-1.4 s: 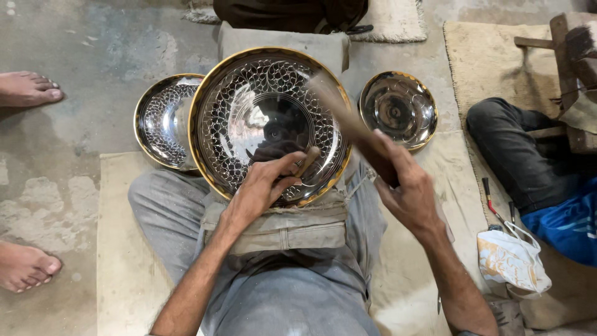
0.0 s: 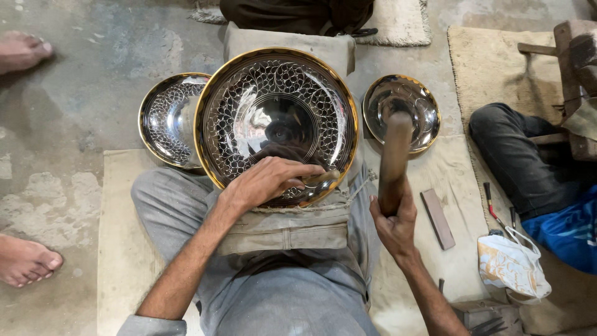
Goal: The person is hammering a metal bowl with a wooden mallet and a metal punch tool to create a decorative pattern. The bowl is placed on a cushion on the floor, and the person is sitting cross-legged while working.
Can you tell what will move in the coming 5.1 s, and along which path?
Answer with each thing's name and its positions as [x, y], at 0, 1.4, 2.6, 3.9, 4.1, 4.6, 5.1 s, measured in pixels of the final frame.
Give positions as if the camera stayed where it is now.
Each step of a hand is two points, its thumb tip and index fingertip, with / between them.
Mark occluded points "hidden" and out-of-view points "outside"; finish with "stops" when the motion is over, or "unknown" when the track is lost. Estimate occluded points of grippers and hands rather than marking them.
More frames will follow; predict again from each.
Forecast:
wooden mallet stick: [395, 164] [366, 149] [344, 130] [321, 118] [330, 129] [341, 132] [349, 144]
metal punch tool: [315, 180] [303, 165] [279, 162] [280, 158] [279, 157] [290, 153] [306, 160]
left hand: [302, 187]/[322, 166] [295, 181]/[300, 153] [289, 172]/[275, 152] [291, 171]/[279, 148] [291, 170]/[281, 148] [295, 169]/[290, 146] [298, 176]/[306, 146]
right hand: [374, 198]/[384, 173] [381, 179]/[380, 141] [361, 133]/[331, 110] [358, 148]/[342, 104] [353, 139]/[329, 107] [369, 152]/[351, 114] [379, 175]/[377, 134]

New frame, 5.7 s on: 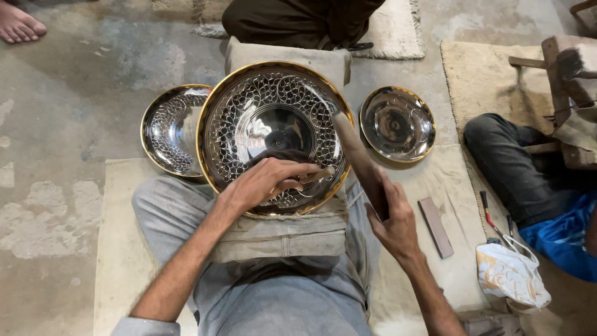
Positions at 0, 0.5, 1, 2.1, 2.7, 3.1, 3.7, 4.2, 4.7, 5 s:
wooden mallet stick: [364, 168] [357, 195] [359, 198] [382, 160] [341, 156] [347, 140] [340, 141] [342, 144] [357, 157] [372, 174]
metal punch tool: [312, 177] [315, 188] [312, 179] [306, 170] [298, 167] [285, 161] [281, 163] [291, 160] [303, 166] [311, 173]
left hand: [302, 188]/[320, 164] [302, 194]/[328, 177] [302, 188]/[322, 165] [294, 184]/[305, 155] [295, 183]/[297, 156] [289, 175]/[283, 151] [290, 176]/[279, 147] [292, 174]/[288, 146] [298, 180]/[306, 153] [299, 186]/[316, 160]
right hand: [370, 205]/[382, 167] [371, 219]/[378, 202] [367, 222]/[374, 203] [375, 196]/[376, 160] [371, 179]/[356, 141] [375, 173]/[372, 135] [364, 145]/[339, 119] [365, 147]/[347, 117] [379, 173]/[374, 147] [377, 196]/[384, 173]

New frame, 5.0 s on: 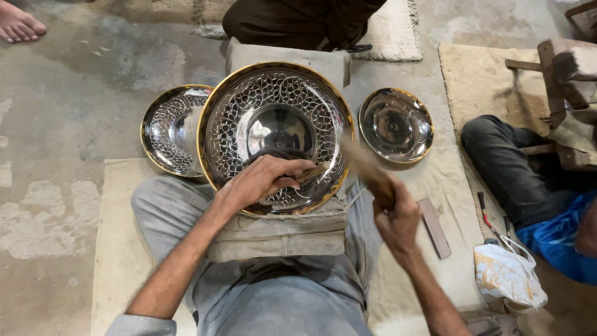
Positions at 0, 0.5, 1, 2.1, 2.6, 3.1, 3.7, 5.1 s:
wooden mallet stick: [370, 175] [364, 183] [384, 218] [358, 163] [356, 155] [359, 150] [357, 143] [353, 148]
metal punch tool: [310, 174] [314, 180] [318, 191] [299, 168] [292, 166] [289, 163] [276, 159] [297, 159]
left hand: [298, 186]/[315, 161] [298, 188]/[320, 169] [295, 183]/[325, 179] [292, 179]/[299, 153] [290, 178]/[293, 153] [286, 177]/[287, 151] [286, 172]/[276, 148] [293, 175]/[297, 148]
right hand: [376, 197]/[383, 173] [368, 213]/[378, 187] [361, 219]/[372, 207] [383, 179]/[379, 151] [379, 168]/[370, 140] [377, 161]/[364, 132] [380, 166]/[368, 128] [375, 168]/[365, 133]

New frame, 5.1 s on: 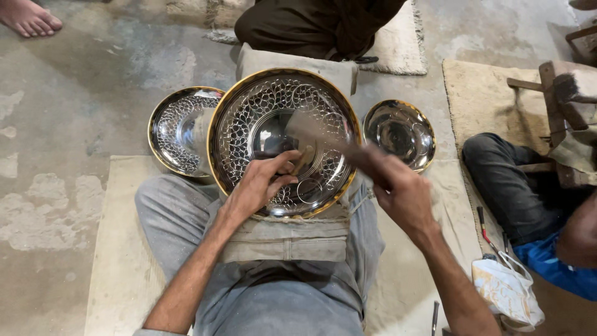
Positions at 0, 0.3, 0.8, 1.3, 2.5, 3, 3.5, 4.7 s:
wooden mallet stick: [356, 157] [363, 168] [372, 162] [357, 148] [348, 124] [368, 159] [364, 159] [366, 152]
metal punch tool: [300, 165] [303, 169] [308, 171] [295, 162] [280, 160] [297, 168] [289, 160] [309, 168]
left hand: [295, 180]/[301, 153] [296, 182]/[305, 156] [296, 183]/[313, 156] [291, 179]/[294, 152] [286, 176]/[280, 152] [292, 182]/[299, 154] [288, 178]/[291, 153] [298, 183]/[308, 155]
right hand: [377, 177]/[368, 142] [382, 190]/[376, 152] [379, 193]/[379, 157] [377, 170]/[370, 140] [370, 158]/[361, 121] [384, 172]/[369, 140] [379, 173]/[373, 144] [378, 190]/[384, 166]

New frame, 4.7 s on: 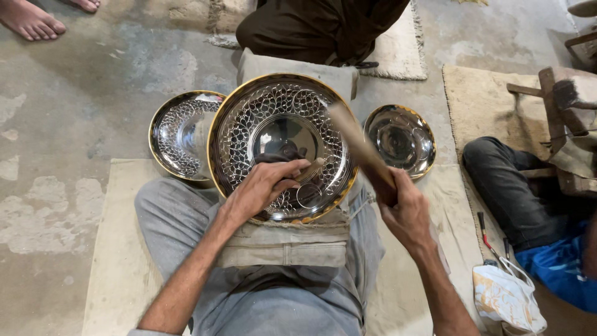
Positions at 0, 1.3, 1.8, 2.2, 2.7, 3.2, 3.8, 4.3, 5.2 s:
wooden mallet stick: [366, 157] [360, 161] [363, 177] [394, 182] [370, 153] [360, 172] [368, 163] [366, 162] [393, 176]
metal punch tool: [309, 172] [297, 166] [309, 177] [317, 182] [247, 158] [259, 142] [309, 172] [312, 174] [313, 179]
left hand: [298, 187]/[308, 159] [299, 180]/[297, 154] [302, 188]/[316, 162] [297, 193]/[320, 169] [256, 165]/[248, 145] [267, 159]/[259, 133] [302, 188]/[313, 160] [302, 187]/[315, 160] [296, 191]/[318, 166]
right hand: [378, 194]/[385, 170] [379, 171]/[366, 138] [383, 192]/[378, 159] [379, 211]/[380, 189] [350, 177]/[362, 168] [343, 202]/[355, 187] [352, 206]/[364, 191] [377, 195]/[384, 170] [380, 210]/[388, 185]

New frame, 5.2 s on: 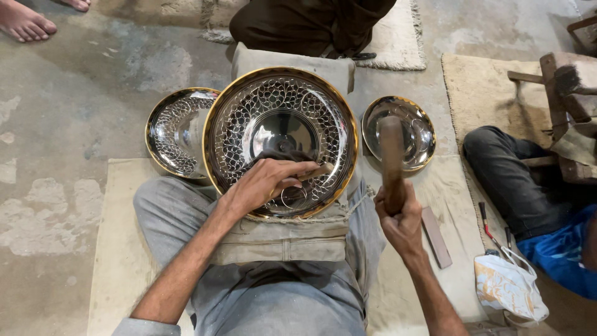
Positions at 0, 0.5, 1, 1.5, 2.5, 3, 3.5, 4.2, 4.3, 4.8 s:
wooden mallet stick: [393, 168] [363, 176] [360, 179] [364, 162] [362, 173] [358, 188] [352, 211] [367, 235] [347, 216] [353, 191]
metal punch tool: [312, 174] [308, 171] [309, 174] [300, 166] [311, 171] [314, 182] [311, 195] [315, 202] [313, 197] [310, 185]
left hand: [296, 187]/[317, 161] [298, 185]/[314, 159] [296, 187]/[313, 162] [295, 180]/[302, 153] [298, 187]/[314, 161] [300, 189]/[322, 171] [299, 188]/[323, 188] [295, 191]/[321, 192] [296, 189]/[321, 189] [295, 182]/[315, 173]
right hand: [380, 203]/[388, 177] [367, 208]/[382, 177] [382, 199]/[383, 169] [384, 177]/[376, 147] [371, 202]/[380, 186] [375, 216]/[378, 200] [367, 217]/[371, 206] [360, 210]/[370, 207] [362, 211]/[366, 205] [365, 210]/[370, 198]

